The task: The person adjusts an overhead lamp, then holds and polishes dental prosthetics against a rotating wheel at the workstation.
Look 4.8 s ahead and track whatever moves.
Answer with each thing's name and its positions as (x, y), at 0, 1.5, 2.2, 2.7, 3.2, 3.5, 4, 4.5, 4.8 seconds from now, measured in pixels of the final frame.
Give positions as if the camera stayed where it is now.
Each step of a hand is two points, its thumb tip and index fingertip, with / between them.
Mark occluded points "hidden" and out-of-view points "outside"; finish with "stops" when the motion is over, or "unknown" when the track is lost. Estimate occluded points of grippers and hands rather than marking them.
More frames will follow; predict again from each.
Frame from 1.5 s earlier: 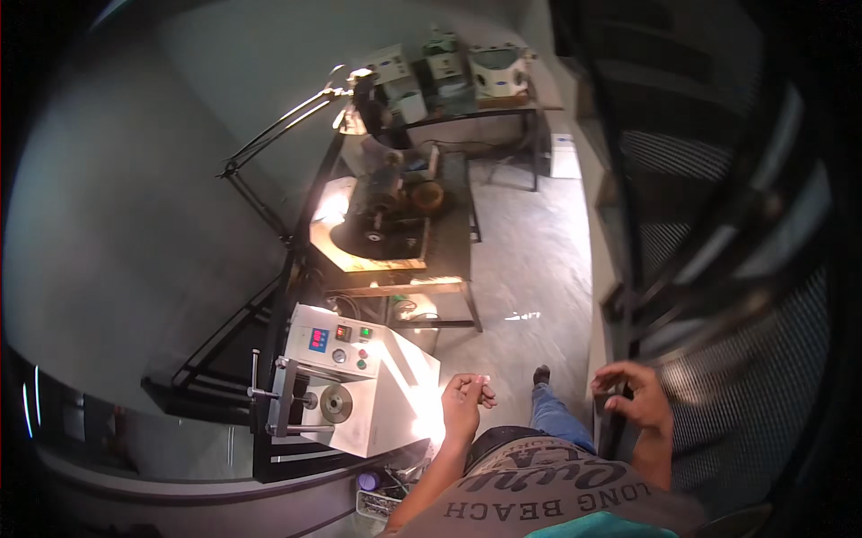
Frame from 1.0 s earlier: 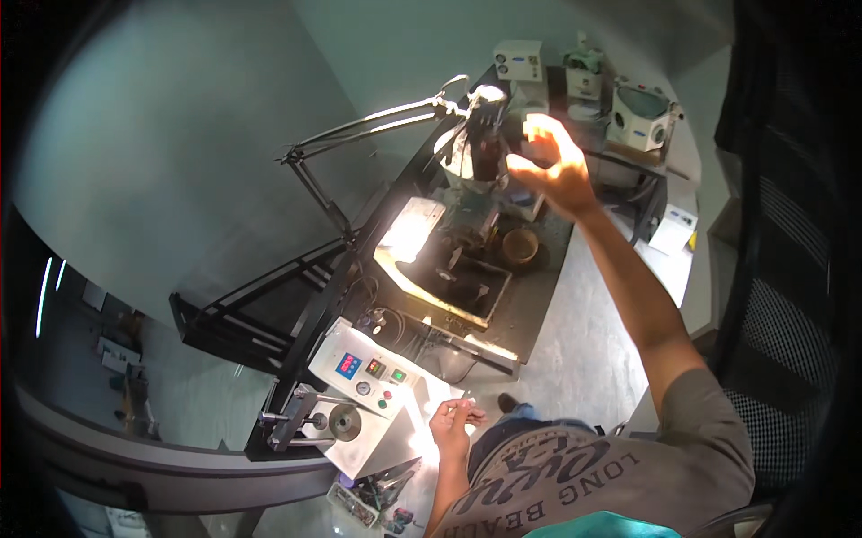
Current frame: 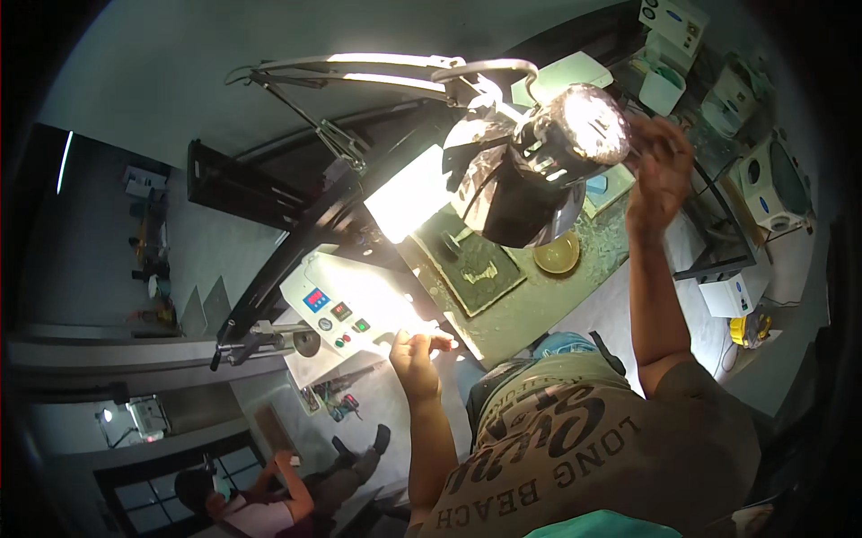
small dental prosthetic: (436, 335) (464, 333) (464, 330) (464, 332) (462, 330) (460, 336) (461, 338) (459, 348) (456, 350)
round yellowish bowl: (556, 253) (544, 258) (528, 253) (548, 261) stops
left hand: (422, 326)/(430, 325) (457, 325)/(460, 322) (459, 320)/(462, 316) (456, 323)/(460, 319) (454, 319)/(461, 315) (452, 324)/(457, 321) (453, 330)/(457, 325) (445, 345)/(449, 341) (439, 348)/(444, 346)
right hand: (643, 153)/(659, 119) (565, 252)/(561, 256) (533, 230)/(526, 204) (564, 255)/(563, 259) (565, 222)/(571, 214) (528, 181)/(526, 164) (513, 186)/(509, 173) (485, 267)/(482, 240) (471, 268)/(456, 238)

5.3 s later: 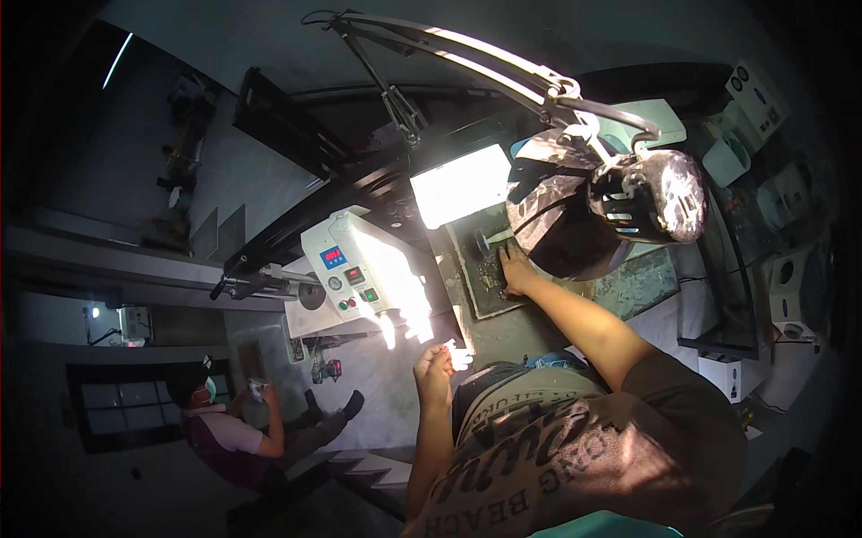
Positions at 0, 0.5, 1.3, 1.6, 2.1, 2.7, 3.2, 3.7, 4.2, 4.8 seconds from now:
small dental prosthetic: (457, 352) (448, 348) (447, 349) (455, 351) (446, 336) (456, 345) (451, 341) (453, 354) (460, 340) (458, 337)
left hand: (443, 345)/(448, 344) (437, 341)/(442, 338) (439, 340)/(445, 337) (446, 339)/(450, 341) (437, 329)/(440, 328) (446, 336)/(449, 336) (441, 335)/(442, 335) (447, 345)/(451, 343) (451, 335)/(455, 333) (453, 328)/(460, 324)
right hand: (501, 284)/(504, 248) (496, 298)/(485, 259) (497, 302)/(483, 275) (500, 302)/(471, 253) (487, 304)/(481, 287) (497, 269)/(501, 255) (486, 295)/(492, 271) (477, 281)/(468, 248) (484, 284)/(481, 278) (493, 287)/(495, 283)

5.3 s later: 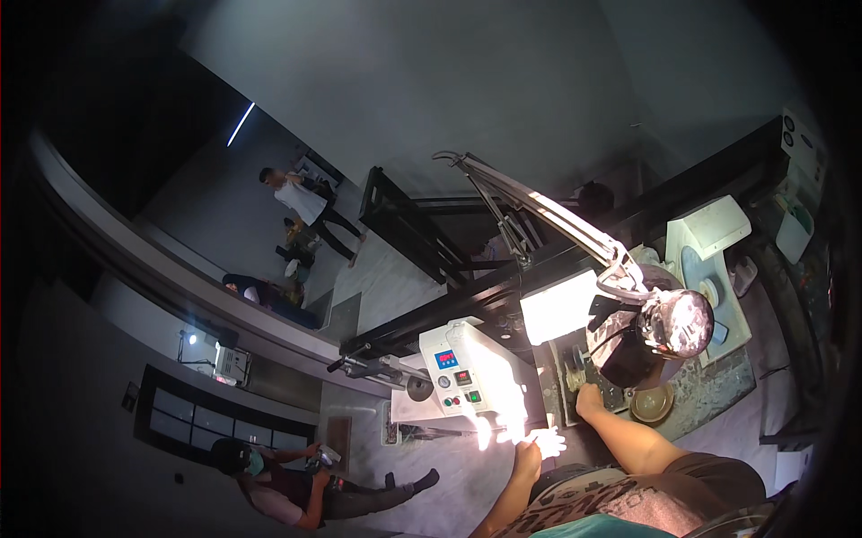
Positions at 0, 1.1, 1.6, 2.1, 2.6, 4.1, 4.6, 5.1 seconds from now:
small dental prosthetic: (547, 440) (539, 444) (539, 450) (540, 456) (539, 460) (576, 389) (585, 382) (580, 380)
left hand: (546, 431)/(553, 426) (531, 444)/(535, 433) (535, 443)/(537, 440) (536, 449)/(538, 448) (533, 451)/(536, 449) (577, 383)/(579, 380) (578, 374)/(580, 371) (573, 381)/(579, 378)
right hand: (584, 391)/(582, 389) (581, 404)/(581, 403) (571, 404)/(572, 379) (579, 395)/(580, 393) (568, 407)/(571, 385) (588, 388)/(577, 373) (588, 373)/(590, 369) (593, 379)/(591, 366)

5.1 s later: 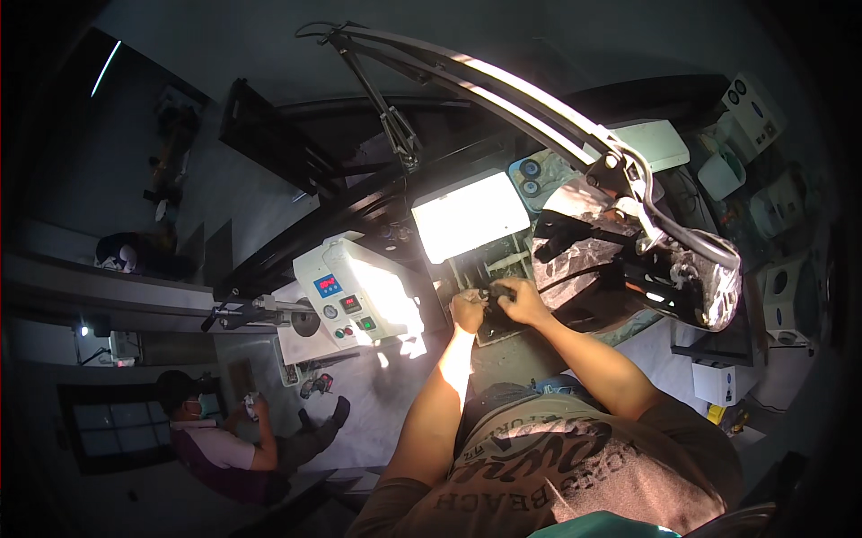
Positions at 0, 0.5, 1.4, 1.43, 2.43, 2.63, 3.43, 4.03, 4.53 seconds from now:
right hand: (502, 293)/(497, 279) (493, 284)/(495, 283) (501, 320)/(502, 318) (503, 313)/(502, 311) (497, 284)/(495, 279) stops

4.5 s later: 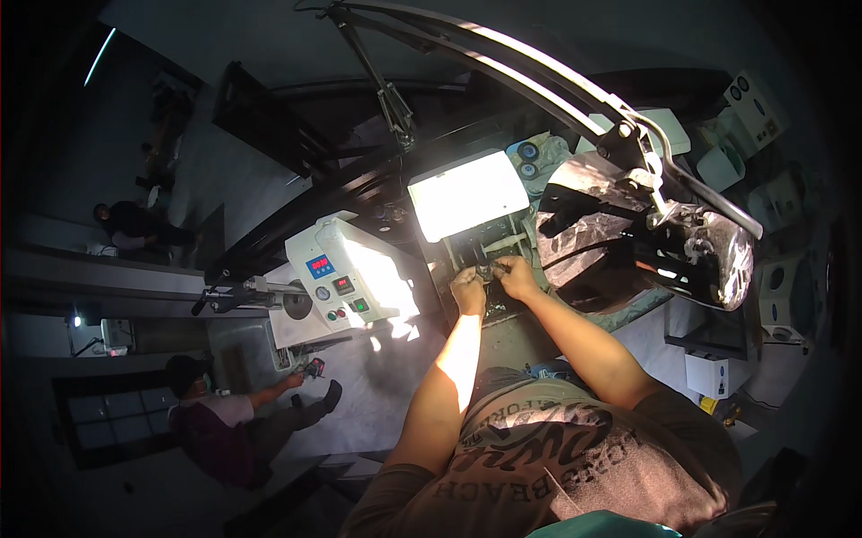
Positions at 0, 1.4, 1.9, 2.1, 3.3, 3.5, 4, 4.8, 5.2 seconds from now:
small dental prosthetic: (485, 273) (482, 274) (482, 274) (483, 274) (477, 287) (487, 284) (490, 271) (462, 281) (479, 283)
left hand: (478, 270)/(483, 263) (478, 273)/(482, 265) (479, 274)/(482, 265) (478, 272)/(482, 265) (474, 282)/(474, 277) (479, 279)/(479, 274) (481, 267)/(485, 264) (461, 276)/(462, 271) (475, 280)/(477, 275)
right hand: (495, 265)/(495, 261) (492, 268)/(491, 264) (492, 267)/(492, 263) (492, 267)/(492, 264) (503, 292)/(498, 285) (497, 285)/(490, 272) (498, 263)/(498, 260) (486, 313)/(482, 298) (499, 289)/(492, 280)

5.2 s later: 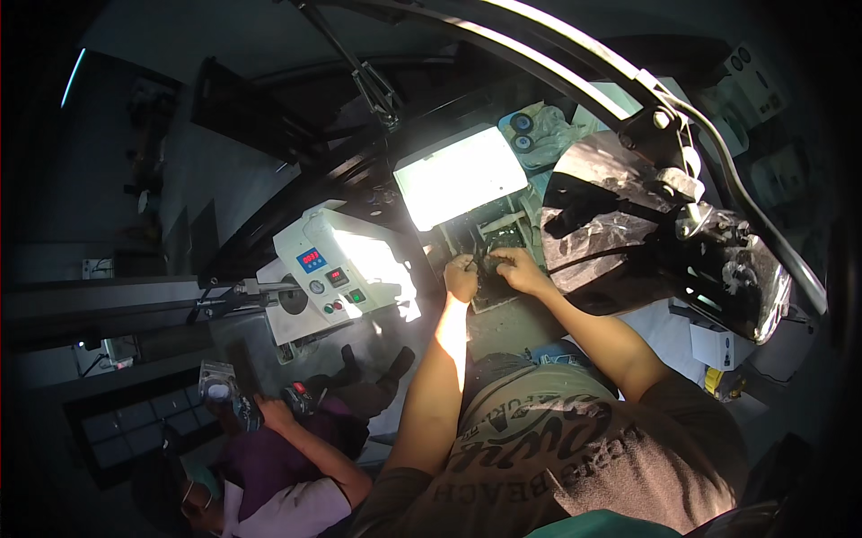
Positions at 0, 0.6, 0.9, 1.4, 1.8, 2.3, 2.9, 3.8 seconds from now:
right hand: (498, 270)/(491, 261) (489, 246)/(489, 240) (491, 256)/(488, 247) (491, 249)/(490, 242) stops

